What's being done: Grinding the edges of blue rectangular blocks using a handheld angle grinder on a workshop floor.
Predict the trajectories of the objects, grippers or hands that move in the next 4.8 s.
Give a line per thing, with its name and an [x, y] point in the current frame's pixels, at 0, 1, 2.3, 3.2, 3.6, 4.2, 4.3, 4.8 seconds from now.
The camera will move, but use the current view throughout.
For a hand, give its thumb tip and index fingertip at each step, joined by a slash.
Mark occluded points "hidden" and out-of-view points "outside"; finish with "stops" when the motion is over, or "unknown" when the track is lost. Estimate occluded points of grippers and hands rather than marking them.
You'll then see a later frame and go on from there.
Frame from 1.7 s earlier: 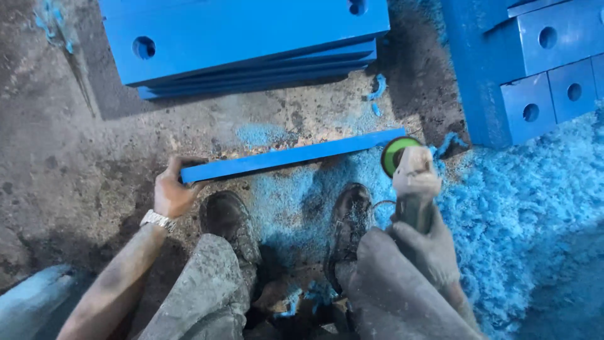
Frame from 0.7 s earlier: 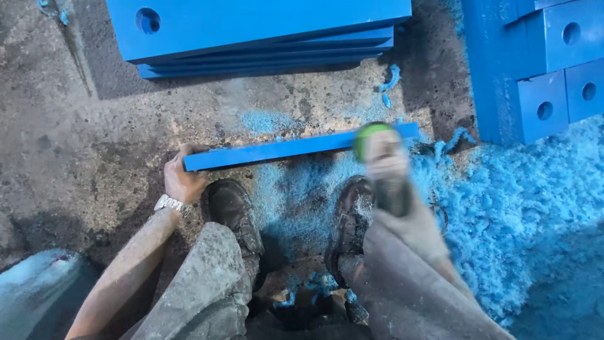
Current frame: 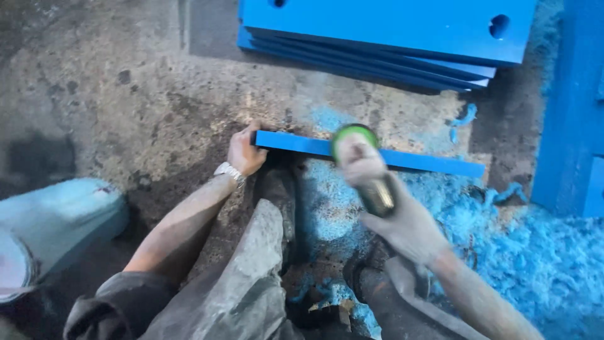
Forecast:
angle grinder with green disc: [366, 174] [354, 176] [588, 272] outside outside outside outside outside
blue rectangular block with two holes: [370, 156] [369, 158] [386, 149] outside [603, 283] [584, 288] outside outside
left hand: [262, 147]/[267, 132] [264, 154]/[271, 132] [278, 147]/[277, 114] [526, 256]/outside [573, 284]/outside [585, 303]/outside [586, 307]/outside [585, 305]/outside
right hand: [352, 221]/[378, 173] [343, 226]/[368, 171] [550, 298]/[568, 277] outside outside outside outside outside

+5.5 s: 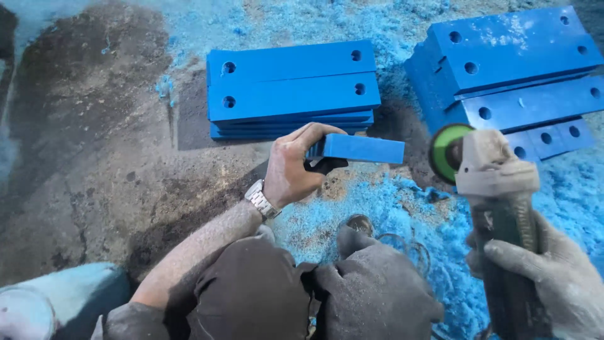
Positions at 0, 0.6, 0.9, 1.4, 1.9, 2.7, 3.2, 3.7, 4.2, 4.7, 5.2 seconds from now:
angle grinder with green disc: [498, 203] [485, 229] [420, 224] [371, 202] [366, 199] [346, 202] [356, 206] [360, 205] [376, 205] [375, 209] [386, 211]
blue rectangular block with two holes: [357, 150] [339, 149] [284, 182] [275, 188] [274, 188] stops
left hand: [339, 166]/[341, 135] [307, 157]/[312, 146] [288, 190]/[288, 174] [263, 196]/[267, 177] [264, 198]/[267, 177] [264, 198]/[267, 178] [264, 198]/[267, 179] [264, 198]/[265, 180] stops
right hand: [492, 251]/[492, 220] [474, 261]/[469, 249] [410, 253]/[413, 244] [350, 227]/[368, 219] [343, 222]/[363, 215] [333, 226]/[354, 217] [333, 230]/[356, 216] [344, 232]/[363, 222] [355, 232]/[375, 229] [357, 233]/[379, 229] [362, 234]/[385, 234]

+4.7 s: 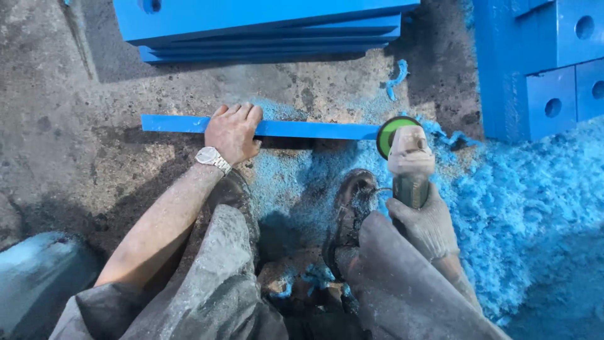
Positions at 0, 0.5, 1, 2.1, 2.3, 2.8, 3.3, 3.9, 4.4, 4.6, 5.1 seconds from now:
angle grinder with green disc: [410, 168] [426, 175] [340, 152] [356, 145] [303, 152] [306, 151] [359, 147] [348, 148] [346, 143] [275, 149] [281, 141]
blue rectangular block with two holes: [267, 128] [266, 128] [268, 126] [322, 125] [328, 127] [331, 124] [323, 124] [328, 123] stops
left hand: [254, 138]/[254, 118] [253, 140]/[254, 119] [252, 139]/[253, 115] [232, 147]/[224, 133] [225, 145]/[226, 134] [233, 149]/[227, 134] [233, 146]/[228, 134] [234, 144]/[226, 134] [238, 146]/[227, 130] stops
right hand: [382, 204]/[408, 191] [390, 208]/[417, 199] [327, 193]/[358, 162] [336, 192]/[364, 162] [301, 195]/[326, 157] [304, 197]/[330, 160] [343, 194]/[371, 166] [333, 192]/[364, 163] [332, 191]/[361, 161] [280, 186]/[303, 151] [277, 184]/[310, 148]

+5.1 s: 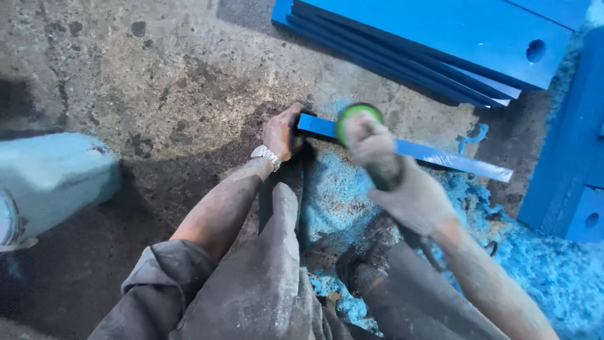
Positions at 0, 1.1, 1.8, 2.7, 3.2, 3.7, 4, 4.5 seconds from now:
angle grinder with green disc: [374, 151] [377, 160] [558, 250] outside outside outside outside outside
blue rectangular block with two holes: [404, 149] [409, 153] [403, 145] outside outside outside outside outside
left hand: [302, 134]/[305, 114] [305, 135]/[310, 113] [302, 129]/[310, 108] [591, 279]/outside outside outside outside [590, 294]/outside
right hand: [359, 189]/[392, 168] [362, 200]/[392, 176] [533, 262]/[540, 254] outside outside outside outside outside

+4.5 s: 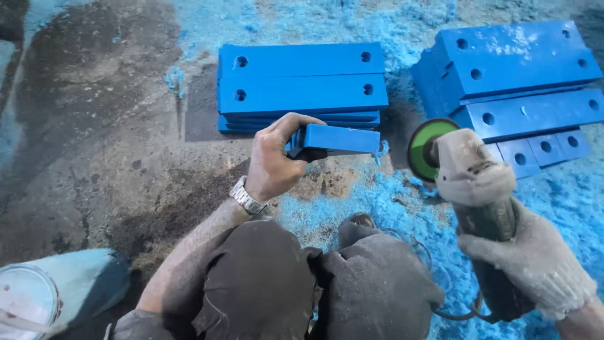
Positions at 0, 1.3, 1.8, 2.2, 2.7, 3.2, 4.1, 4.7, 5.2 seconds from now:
angle grinder with green disc: [479, 198] [458, 186] [428, 197] [404, 197] [398, 201] [396, 207] [395, 222] [407, 237] [418, 249]
blue rectangular block with two holes: [335, 141] [341, 125] [344, 86] [317, 47] [306, 51] [302, 55] [308, 64] stops
blue rectangular block with two holes: [542, 111] [542, 111] [542, 111] [542, 111] [542, 111] [542, 111] [542, 111] [500, 125] [447, 112]
left hand: [320, 155]/[321, 127] [325, 145]/[322, 117] [303, 135]/[296, 119] [290, 58]/[300, 46] [293, 73]/[301, 61] [285, 74]/[296, 52] [355, 108]/[364, 92] [427, 167]/[447, 156] [312, 176]/[316, 157]
right hand: [460, 247]/[472, 224] [442, 233]/[450, 206] [416, 223]/[414, 217] [398, 218]/[396, 218] [393, 220]/[390, 219] [388, 226]/[386, 225] [389, 267]/[385, 265] unknown

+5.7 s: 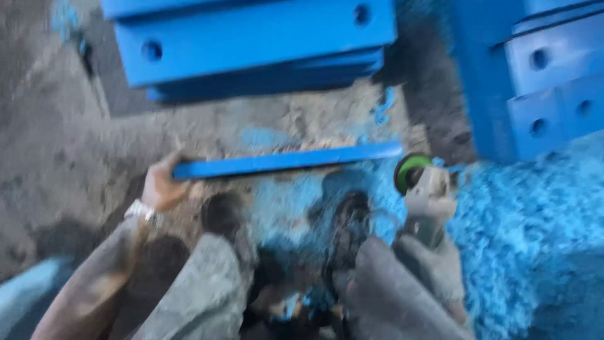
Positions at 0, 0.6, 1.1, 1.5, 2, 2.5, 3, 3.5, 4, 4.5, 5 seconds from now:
angle grinder with green disc: [427, 208] [363, 183] [404, 179] [402, 187] [431, 177] [368, 175] [348, 163] [317, 167] [312, 171] [281, 164] [294, 167]
blue rectangular block with two holes: [288, 161] [278, 161] [276, 162] [280, 163] [283, 162] [269, 165] [257, 158] [235, 167] [229, 169] [250, 166] [245, 170]
left hand: [199, 173]/[199, 156] [202, 171]/[201, 159] [200, 174]/[201, 161] [200, 175]/[201, 162] [200, 179]/[200, 165] [202, 179]/[199, 167] [213, 170]/[209, 156] [211, 171]/[205, 156] [207, 179]/[208, 158] [221, 175]/[213, 149] [220, 174]/[213, 156]
right hand: [406, 240]/[413, 226] [351, 221]/[377, 195] [384, 217]/[419, 196] [381, 225]/[417, 204] [411, 220]/[440, 200] [370, 222]/[389, 193] [347, 207]/[375, 178] [323, 204]/[347, 172] [335, 205]/[343, 174] [297, 197]/[316, 162] [310, 194]/[328, 181]

